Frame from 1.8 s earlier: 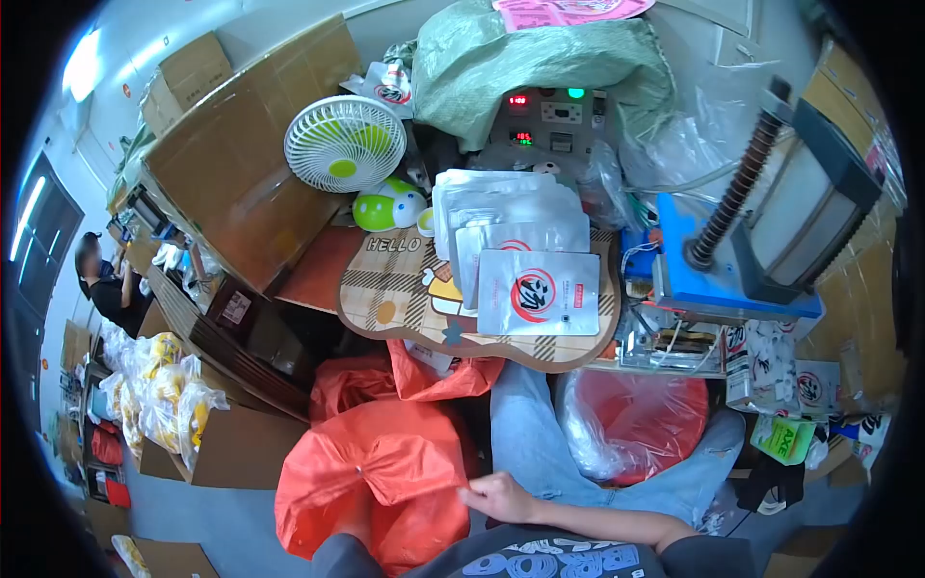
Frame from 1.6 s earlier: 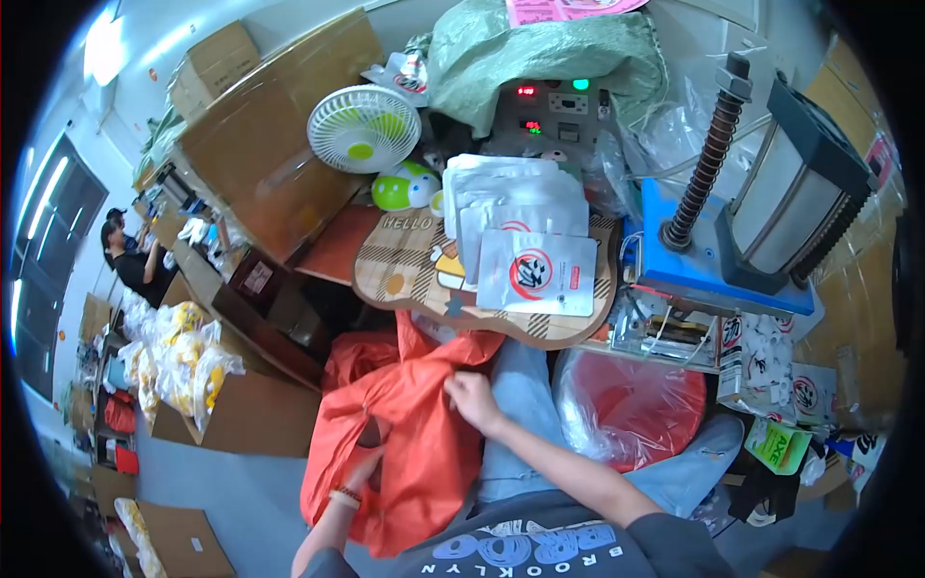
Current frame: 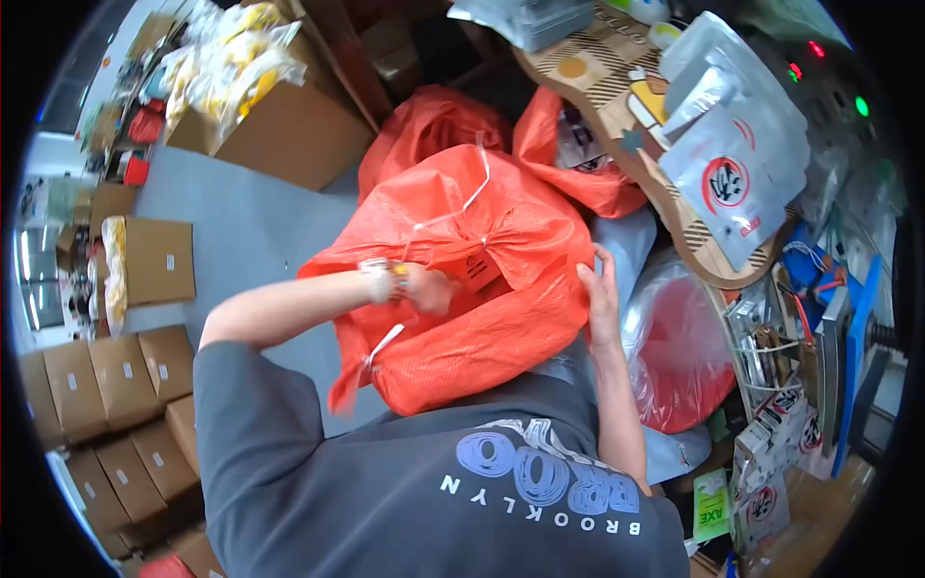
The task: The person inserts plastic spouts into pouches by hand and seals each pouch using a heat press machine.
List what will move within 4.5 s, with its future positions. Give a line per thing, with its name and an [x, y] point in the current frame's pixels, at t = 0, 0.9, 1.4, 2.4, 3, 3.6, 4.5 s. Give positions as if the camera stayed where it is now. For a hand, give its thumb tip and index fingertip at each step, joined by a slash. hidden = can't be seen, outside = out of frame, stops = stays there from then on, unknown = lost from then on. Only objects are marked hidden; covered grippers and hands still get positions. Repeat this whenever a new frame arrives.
red woven sack: [455, 282] [462, 232] [485, 231] [479, 222] [436, 273] [549, 302] [549, 302]
bundle of silver pouches: hidden hidden hidden hidden [484, 285] [644, 470] [622, 500]
left hand: [446, 289]/[447, 298] [466, 229]/[468, 236] [498, 210]/[502, 217] [502, 187]/[508, 194] [422, 265]/[471, 234] [623, 441]/[655, 404] [616, 425]/[622, 406]
right hand: [577, 271]/[586, 243] [574, 214]/[571, 232] [602, 200]/[591, 202] [595, 183]/[580, 189] [591, 217]/[619, 187] [613, 481]/[650, 448] [616, 510]/[618, 488]

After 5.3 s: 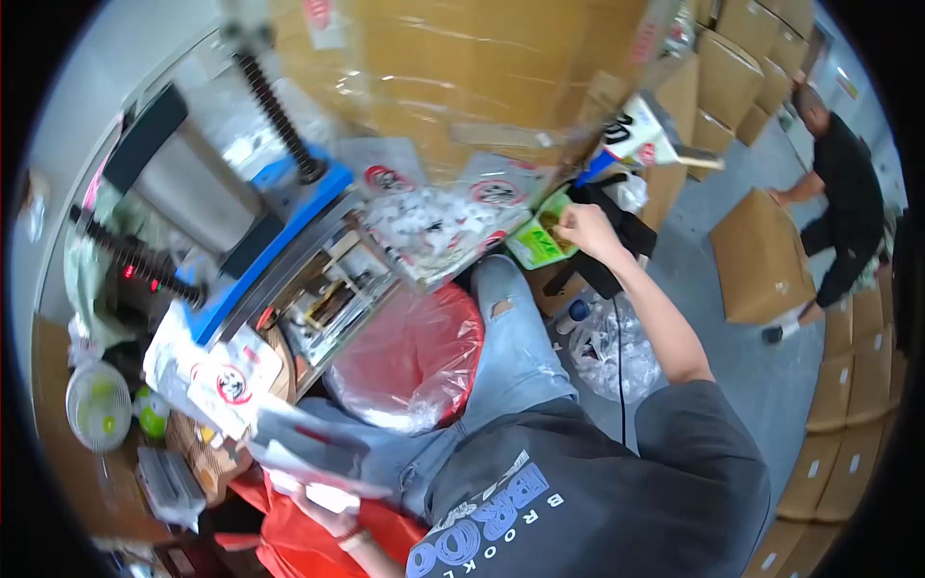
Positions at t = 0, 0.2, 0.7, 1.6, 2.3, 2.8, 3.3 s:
bundle of silver pouches: [315, 455] [237, 442] [230, 375] [218, 387] [207, 359] stops
left hand: [297, 481]/[295, 457] [227, 462]/[218, 449] [198, 394]/[176, 398] [192, 392]/[171, 397] [237, 342]/[205, 336] [243, 347]/[211, 342] [230, 336]/[196, 337]
right hand: [558, 230]/[568, 227] [568, 214]/[564, 209] [448, 345]/[433, 337] [224, 379]/[227, 326] [322, 459]/[302, 455] [688, 530]/[538, 524] unknown

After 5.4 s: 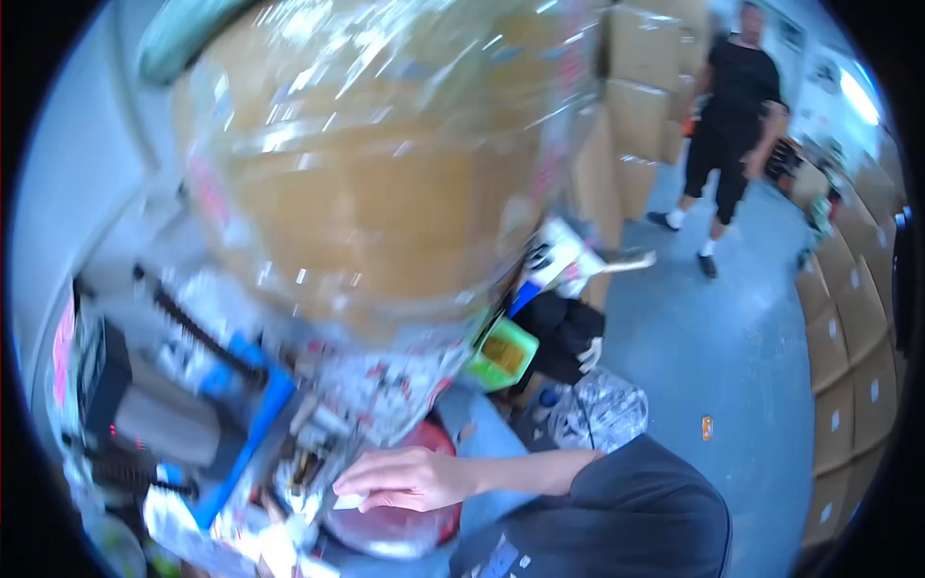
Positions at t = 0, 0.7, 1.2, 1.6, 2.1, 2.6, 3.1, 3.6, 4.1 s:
silver printed pouch: [272, 549] [362, 546] [379, 523] [340, 502] [354, 499] [354, 499] [354, 499] hidden hidden
silver printed pouch: hidden [221, 535] [221, 535] [221, 535] [221, 535] [228, 553] [295, 565] [368, 520] [342, 498]
white plastic spout: [348, 501] [396, 525] [360, 484] [342, 475] [322, 464] [302, 452] hidden hidden hidden
white plastic spout: hidden hidden hidden hidden hidden hidden [361, 496] [320, 481] hidden
left hand: [327, 567]/[307, 554] [366, 562]/[363, 545] [363, 529]/[371, 527] [305, 495]/[310, 487] [241, 508]/[210, 502] [234, 516]/[197, 514] outside/[297, 565] [353, 524]/[359, 518] [279, 523]/[231, 521]
right hand: [371, 514]/[344, 505] [387, 535]/[359, 530] [362, 507]/[323, 469] [376, 418]/[371, 405] [359, 384]/[352, 367] [385, 390]/[373, 378] [368, 502]/[348, 487] [350, 490]/[321, 457] [389, 437]/[378, 425]

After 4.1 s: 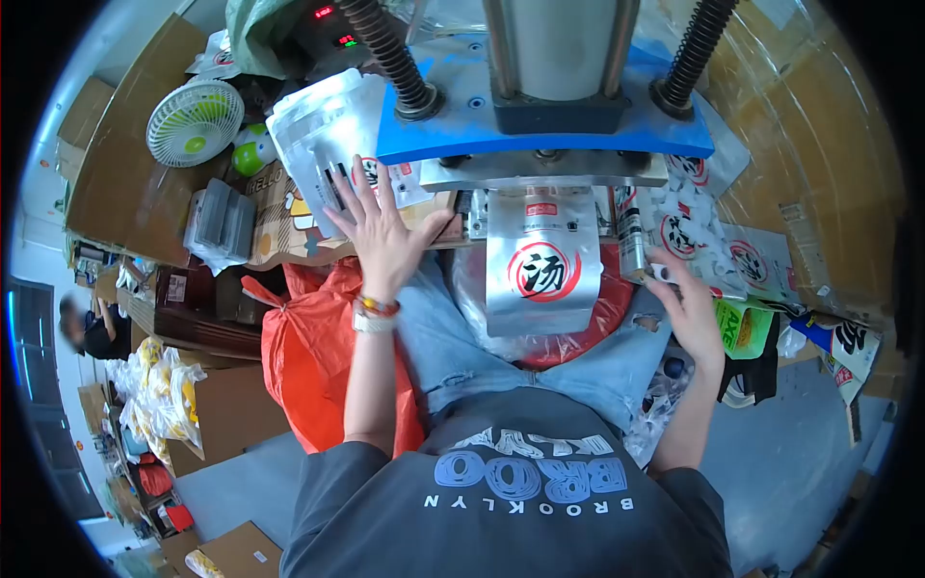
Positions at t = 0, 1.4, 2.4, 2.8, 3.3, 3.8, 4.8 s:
silver printed pouch: hidden [365, 175] [541, 295] [529, 284] [529, 284] hidden hidden
silver printed pouch: hidden hidden [364, 172] [364, 172] [408, 294] [541, 339] [549, 271]
silver printed pouch: hidden hidden hidden hidden [366, 169] [366, 169] [407, 242]
white plastic spout: hidden hidden hidden hidden [628, 334] [564, 273] hidden
left hand: [444, 217]/[393, 172] [447, 209]/[408, 175] [528, 268]/[535, 267] [460, 218]/[424, 193] [418, 310]/[413, 298] [517, 321]/[524, 320] [390, 277]/[404, 256]
right hand: [657, 280]/[657, 258] [649, 252]/[655, 246] [655, 277]/[680, 225] [680, 236]/[684, 217] [624, 338]/[634, 305] [593, 323]/[610, 274] [642, 316]/[651, 276]

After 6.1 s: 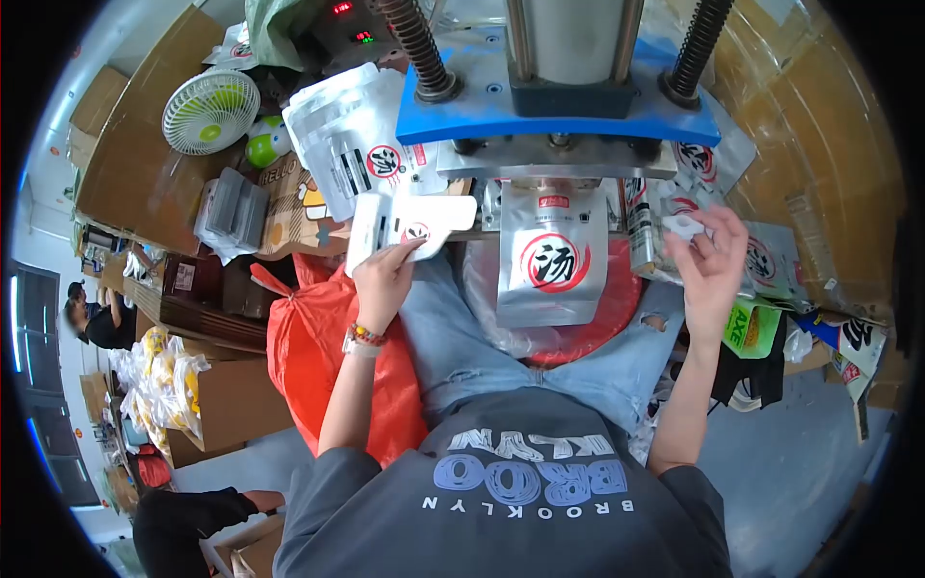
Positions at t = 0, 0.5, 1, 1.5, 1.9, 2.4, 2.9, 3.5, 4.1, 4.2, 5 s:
silver printed pouch: [408, 231] [524, 401] [554, 259] [551, 261] [551, 261] hidden hidden hidden hidden hidden hidden
silver printed pouch: [382, 163] [382, 163] [382, 163] [413, 241] [522, 423] [562, 259] [558, 263] hidden hidden hidden hidden
silver printed pouch: hidden hidden hidden [382, 163] [382, 163] [382, 163] [417, 226] [556, 323] [567, 274] stops
silver printed pouch: hidden hidden hidden hidden hidden hidden [382, 165] [382, 165] [381, 169] [406, 201] [569, 357]
white plastic spout: [682, 225] [551, 389] hidden hidden hidden hidden hidden hidden hidden hidden hidden
white plastic spout: hidden hidden hidden hidden hidden hidden [675, 289] [580, 241] hidden hidden hidden
white plastic spout: hidden hidden hidden hidden hidden hidden hidden hidden hidden [692, 226] [592, 335]
left hand: [412, 257]/[419, 234] [504, 381]/[510, 365] [529, 219]/[531, 221] [404, 270]/[419, 247] [501, 407]/[510, 389] [538, 217]/[546, 222] [406, 262]/[409, 241] [529, 309]/[530, 303] [431, 209]/[397, 166] [435, 251]/[417, 206] [510, 347]/[524, 332]
right hand: [670, 243]/[696, 212] [566, 415]/[577, 376] [665, 239]/[671, 231] [653, 293]/[676, 258] [560, 460]/[560, 444] [689, 255]/[698, 246] [653, 305]/[676, 273] [615, 306]/[630, 258] [678, 233]/[682, 212] [691, 230]/[698, 215] [593, 353]/[592, 315]

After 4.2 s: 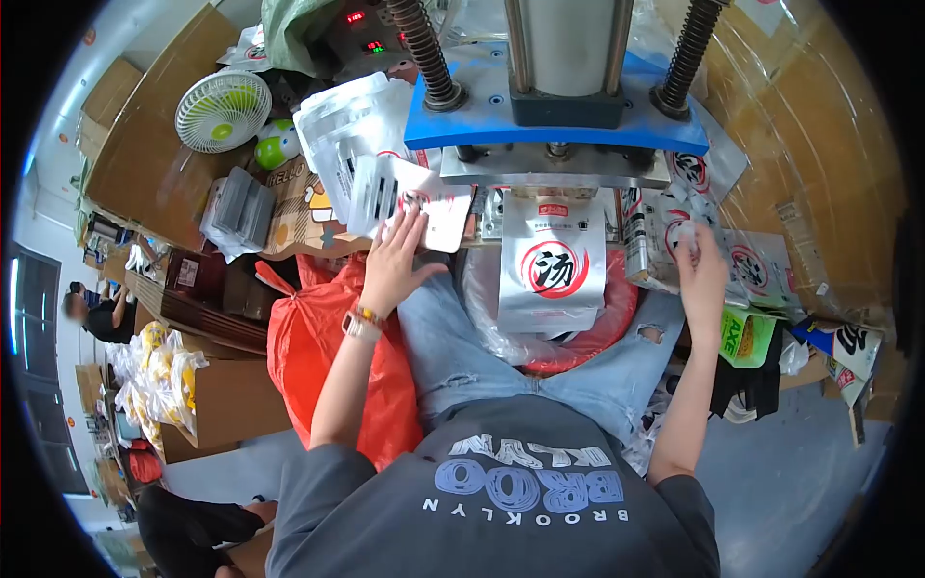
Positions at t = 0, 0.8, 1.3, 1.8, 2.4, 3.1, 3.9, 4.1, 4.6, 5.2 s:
silver printed pouch: [410, 205] [559, 345] [564, 264] [559, 273] hidden hidden hidden hidden hidden hidden
silver printed pouch: hidden [394, 168] [394, 168] [429, 251] [552, 311] [562, 260] [573, 262] [573, 262] hidden hidden
silver printed pouch: hidden hidden hidden [389, 167] [389, 167] [389, 167] [465, 284] [522, 332] [550, 267] [552, 266]
white plastic spout: [685, 236] [584, 333] hidden hidden hidden hidden hidden hidden hidden hidden
white plastic spout: hidden hidden hidden [656, 289] [622, 318] hidden hidden [565, 196] hidden hidden
left hand: [437, 256]/[421, 211] [505, 346]/[520, 331] [512, 216]/[512, 221] [411, 280]/[425, 260] [488, 323]/[521, 301] [531, 234]/[534, 226] [443, 323]/[470, 303] [508, 339]/[519, 324] [526, 224]/[531, 231] [439, 169]/[406, 129]
right hand: [684, 239]/[692, 225] [585, 350]/[584, 314] [665, 235]/[663, 214] [635, 305]/[658, 272] [616, 345]/[630, 319] [668, 234]/[671, 222] [541, 346]/[529, 323] [566, 351]/[569, 307] [675, 211]/[695, 206] [669, 233]/[669, 217]

